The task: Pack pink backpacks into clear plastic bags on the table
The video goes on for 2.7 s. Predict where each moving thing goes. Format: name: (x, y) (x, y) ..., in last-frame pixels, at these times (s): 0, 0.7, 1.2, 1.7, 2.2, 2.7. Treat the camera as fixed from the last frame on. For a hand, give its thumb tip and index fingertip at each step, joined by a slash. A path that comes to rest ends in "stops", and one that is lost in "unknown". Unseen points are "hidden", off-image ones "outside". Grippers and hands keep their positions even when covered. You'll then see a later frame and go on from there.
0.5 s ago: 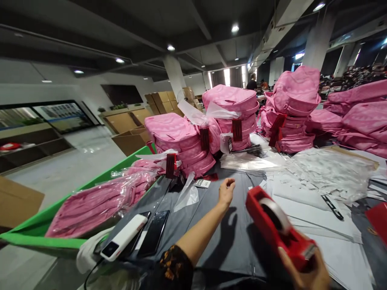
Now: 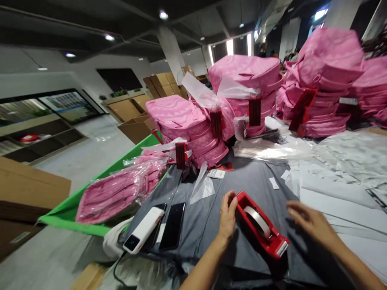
red tape dispenser: (261, 226) (264, 228) (264, 225) (260, 229) (259, 230) (257, 234)
left hand: (234, 200)/(234, 193) (258, 229)/(258, 217) (255, 237)/(253, 210) (252, 224)/(245, 200) (255, 220)/(252, 200) (243, 213)/(241, 193)
right hand: (283, 214)/(280, 210) (274, 209)/(271, 218) (263, 210)/(261, 222) (255, 210)/(256, 215) (257, 207)/(255, 213) (270, 218)/(262, 204)

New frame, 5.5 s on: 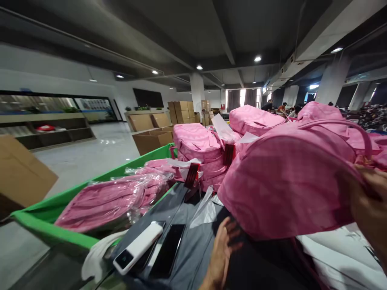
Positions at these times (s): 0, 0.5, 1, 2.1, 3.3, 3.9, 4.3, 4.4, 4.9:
pink backpack: (293, 184) (247, 271) (247, 244) (247, 236) (238, 232) (245, 247) (248, 252) stops
left hand: (222, 225)/(229, 216) (185, 253)/(203, 250) (210, 199)/(204, 197) (191, 198)/(189, 201) (185, 184)/(184, 184) (229, 181)/(220, 188) (240, 195)/(241, 187) (259, 204)/(262, 200) (274, 212)/(274, 203)

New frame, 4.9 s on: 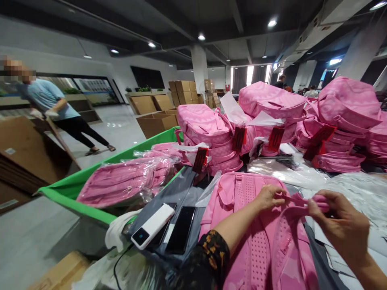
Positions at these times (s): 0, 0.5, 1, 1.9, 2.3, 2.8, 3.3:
pink backpack: (259, 238) (259, 245) (255, 231) (257, 260) (255, 249) (257, 234) (259, 236)
left hand: (290, 203)/(290, 194) (276, 207)/(278, 199) unknown
right hand: (305, 201)/(310, 197) (322, 179)/(319, 176) (255, 181)/(263, 178) (265, 208)/(265, 204) (256, 188)/(260, 189) unknown

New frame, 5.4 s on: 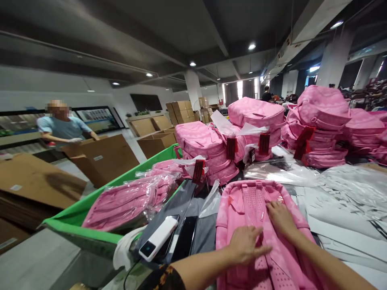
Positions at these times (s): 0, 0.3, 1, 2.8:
pink backpack: (263, 238) (265, 229) (259, 213) (261, 237)
left hand: (274, 246)/(265, 226) (272, 214)/(262, 195) (265, 222)/(259, 197) (263, 257)/(260, 244)
right hand: (269, 211)/(264, 209) (274, 191)/(272, 193) unknown

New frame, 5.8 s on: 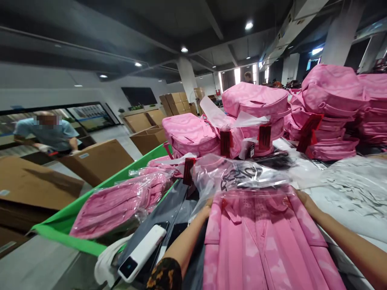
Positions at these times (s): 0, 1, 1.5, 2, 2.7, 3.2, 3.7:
clear plastic bag: (248, 177) hidden hidden (273, 286) (273, 286) (273, 286) outside

